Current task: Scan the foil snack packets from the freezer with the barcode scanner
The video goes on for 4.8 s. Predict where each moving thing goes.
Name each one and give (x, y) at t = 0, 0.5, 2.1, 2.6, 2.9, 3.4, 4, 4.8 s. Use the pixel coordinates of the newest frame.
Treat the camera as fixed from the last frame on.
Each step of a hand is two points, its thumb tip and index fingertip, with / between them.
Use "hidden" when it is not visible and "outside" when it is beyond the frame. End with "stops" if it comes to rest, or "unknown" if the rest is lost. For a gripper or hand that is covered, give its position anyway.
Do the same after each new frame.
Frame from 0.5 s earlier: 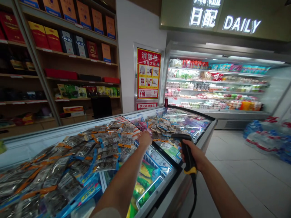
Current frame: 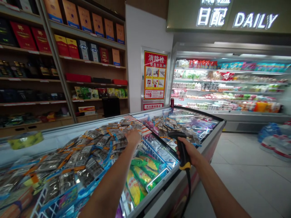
black and yellow barcode scanner: (182, 149) (185, 149) (202, 145) (192, 146) (186, 148) (185, 149) (187, 149) (189, 146)
foil snack packet: hidden hidden hidden hidden (135, 137) (151, 138) (154, 134) (156, 128)
left hand: (138, 134)/(137, 132) (137, 129)/(136, 123) unknown
right hand: (178, 138)/(177, 143) (180, 137)/(178, 142) (198, 135)/(197, 139) (188, 135)/(187, 140) (181, 136)/(180, 141) (179, 137)/(178, 142) (181, 137)/(180, 142) (184, 135)/(182, 140)

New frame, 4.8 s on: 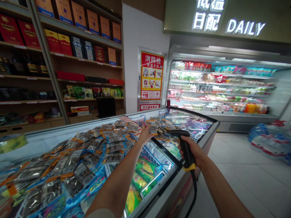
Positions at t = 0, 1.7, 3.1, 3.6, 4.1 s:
black and yellow barcode scanner: (186, 149) (183, 152) (191, 148) (199, 151) (189, 149)
foil snack packet: hidden (143, 134) (155, 124) hidden hidden
left hand: (152, 136)/(152, 125) (142, 138)/(142, 132) (153, 130)/(152, 120) unknown
right hand: (181, 137)/(179, 142) (177, 139)/(176, 144) (186, 136)/(184, 141) (194, 138)/(192, 142) (184, 138)/(182, 142)

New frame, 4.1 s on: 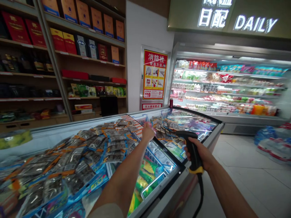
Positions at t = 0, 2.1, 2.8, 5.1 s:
black and yellow barcode scanner: (193, 151) (180, 147) (190, 152) (186, 155)
right hand: (188, 139)/(185, 143) (175, 138)/(175, 141) (183, 142)/(182, 145) (180, 142)/(178, 147)

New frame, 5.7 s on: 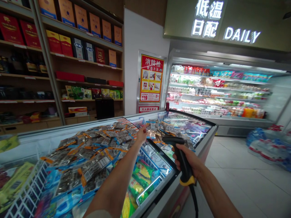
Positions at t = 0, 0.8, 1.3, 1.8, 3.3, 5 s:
black and yellow barcode scanner: (182, 159) (181, 160) (182, 161) (182, 159) (184, 147) (188, 150)
foil snack packet: (146, 128) (144, 128) (145, 129) (146, 130) (153, 133) hidden
right hand: (176, 145)/(174, 150) (173, 148)/(173, 153) (175, 147)/(175, 153) (175, 145)/(174, 150) (177, 134)/(176, 141) (184, 139)/(183, 144)

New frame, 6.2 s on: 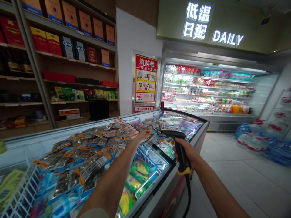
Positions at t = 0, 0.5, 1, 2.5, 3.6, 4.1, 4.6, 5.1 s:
black and yellow barcode scanner: (180, 151) (180, 155) (179, 155) (180, 146) (187, 146) (185, 148) (170, 156) (176, 156)
foil snack packet: (151, 134) (148, 131) (145, 129) (151, 130) hidden (149, 122) hidden hidden
right hand: (175, 139)/(173, 144) (173, 142)/(172, 147) (173, 143)/(171, 148) (174, 135)/(173, 140) (182, 135)/(181, 140) (179, 137)/(178, 142) (165, 144)/(165, 150) (170, 143)/(169, 149)

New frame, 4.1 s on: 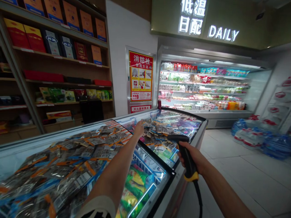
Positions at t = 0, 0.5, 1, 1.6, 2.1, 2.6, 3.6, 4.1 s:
black and yellow barcode scanner: (186, 156) (169, 167) (175, 167) (184, 167) (184, 167) (182, 168) (192, 160) (198, 160)
foil snack packet: hidden hidden (142, 146) (150, 148) (149, 143) (146, 137) (149, 128) (153, 127)
right hand: (179, 143)/(177, 148) (162, 153)/(163, 160) (168, 151)/(168, 159) (176, 152)/(176, 158) (176, 152)/(176, 157) (174, 152)/(173, 158) (187, 146)/(185, 151) (192, 146)/(190, 151)

